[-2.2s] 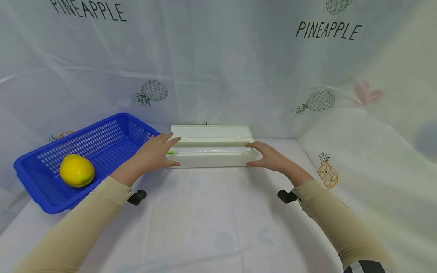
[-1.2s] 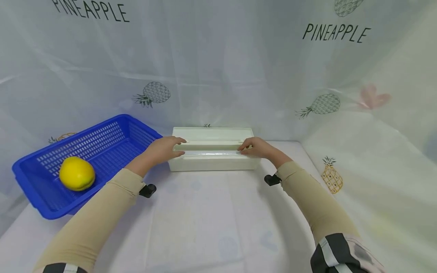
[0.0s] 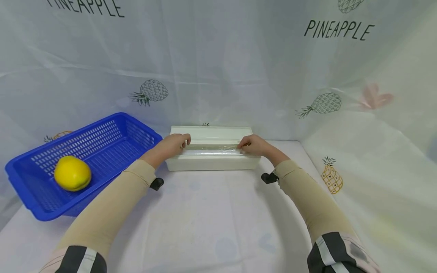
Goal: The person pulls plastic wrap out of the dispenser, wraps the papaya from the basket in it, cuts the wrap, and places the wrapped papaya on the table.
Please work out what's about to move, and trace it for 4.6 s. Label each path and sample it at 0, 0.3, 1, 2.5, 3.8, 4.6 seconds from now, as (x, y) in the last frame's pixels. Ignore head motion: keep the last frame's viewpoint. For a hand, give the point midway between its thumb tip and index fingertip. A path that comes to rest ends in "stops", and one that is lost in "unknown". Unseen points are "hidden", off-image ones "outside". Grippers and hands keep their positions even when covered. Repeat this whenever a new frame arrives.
left hand: (183, 148) (182, 149) (182, 148) (181, 146) (179, 143) (177, 138)
right hand: (241, 149) (240, 152) (241, 151) (245, 151) (249, 142) (256, 133)

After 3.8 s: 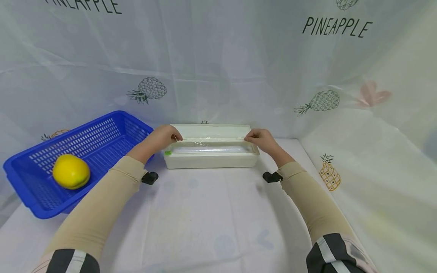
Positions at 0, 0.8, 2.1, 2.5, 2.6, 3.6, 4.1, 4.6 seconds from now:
clear plastic wrap sheet: (212, 146) (214, 143) (213, 137) (213, 133) (213, 131) (214, 117) (215, 114) (218, 116)
left hand: (178, 141) (176, 137) (173, 123) (175, 118) (174, 114) (171, 88) (170, 79) (170, 89)
right hand: (247, 140) (255, 131) (253, 128) (254, 119) (254, 115) (261, 89) (264, 82) (274, 87)

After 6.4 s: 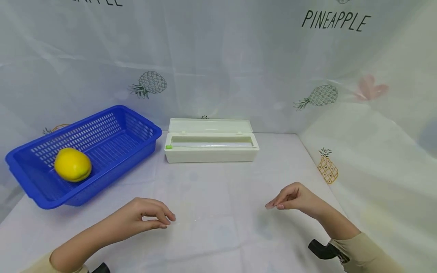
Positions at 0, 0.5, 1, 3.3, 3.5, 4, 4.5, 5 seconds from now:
yellow papaya: (73, 165) (73, 165) (73, 165) (78, 163) (86, 161) (108, 128) (160, 146) (195, 179)
clear plastic wrap sheet: (216, 180) (215, 185) (213, 191) (214, 195) stops
left hand: (166, 231) (170, 232) (166, 239) (86, 164) (91, 164) (110, 135) (158, 154) (188, 194)
right hand: (279, 210) (267, 219) (263, 221) (208, 186) (208, 187) (209, 183) (215, 166) (217, 165)

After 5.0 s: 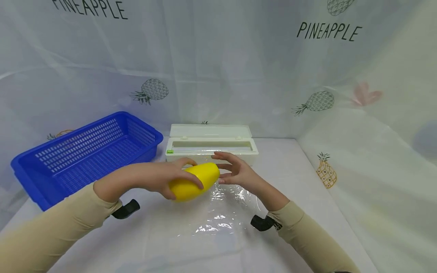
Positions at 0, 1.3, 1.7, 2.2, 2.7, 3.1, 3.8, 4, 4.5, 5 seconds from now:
yellow papaya: (195, 181) (214, 184) (216, 188) (216, 186) (216, 185) (216, 185) (217, 189) stops
left hand: (188, 196) (199, 184) (203, 188) (203, 185) (201, 184) (195, 182) (182, 217) (175, 231) (168, 237) (168, 236)
right hand: (216, 169) (230, 184) (232, 188) (231, 186) (232, 184) (235, 184) (253, 214) (257, 226) (263, 234) (263, 232)

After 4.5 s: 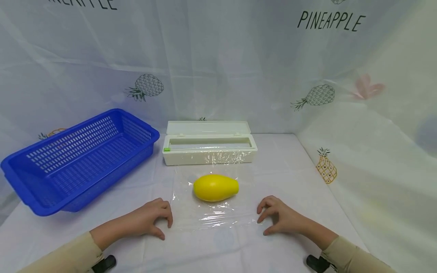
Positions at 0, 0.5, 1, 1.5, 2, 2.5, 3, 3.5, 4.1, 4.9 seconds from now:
yellow papaya: (216, 187) (216, 187) (216, 187) (216, 187) (216, 187) (215, 185) (214, 179) (214, 176) (214, 175) (214, 171)
clear plastic wrap sheet: (213, 195) (213, 195) (212, 195) (213, 194) (213, 190) (214, 183) (214, 176) (214, 174) stops
left hand: (166, 238) (166, 237) (166, 236) (165, 235) (166, 224) (162, 211) (166, 198) (171, 179) (177, 170) (179, 172)
right hand: (263, 233) (262, 230) (261, 228) (263, 219) (266, 210) (271, 207) (265, 196) (260, 179) (252, 169) (247, 173)

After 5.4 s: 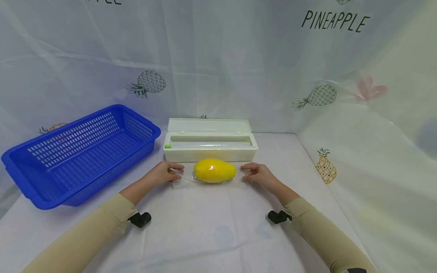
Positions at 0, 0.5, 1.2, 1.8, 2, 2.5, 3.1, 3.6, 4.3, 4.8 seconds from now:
clear plastic wrap sheet: (214, 170) (213, 171) (214, 174) (216, 171) (215, 171) (213, 170) (214, 168) (214, 164) stops
left hand: (181, 173) (178, 167) (209, 185) (213, 177) (212, 172) (212, 167) (212, 175) (207, 170) (209, 168) (208, 164)
right hand: (244, 175) (243, 170) (223, 181) (222, 174) (220, 172) (213, 178) (213, 173) (214, 169) (218, 169) (222, 165)

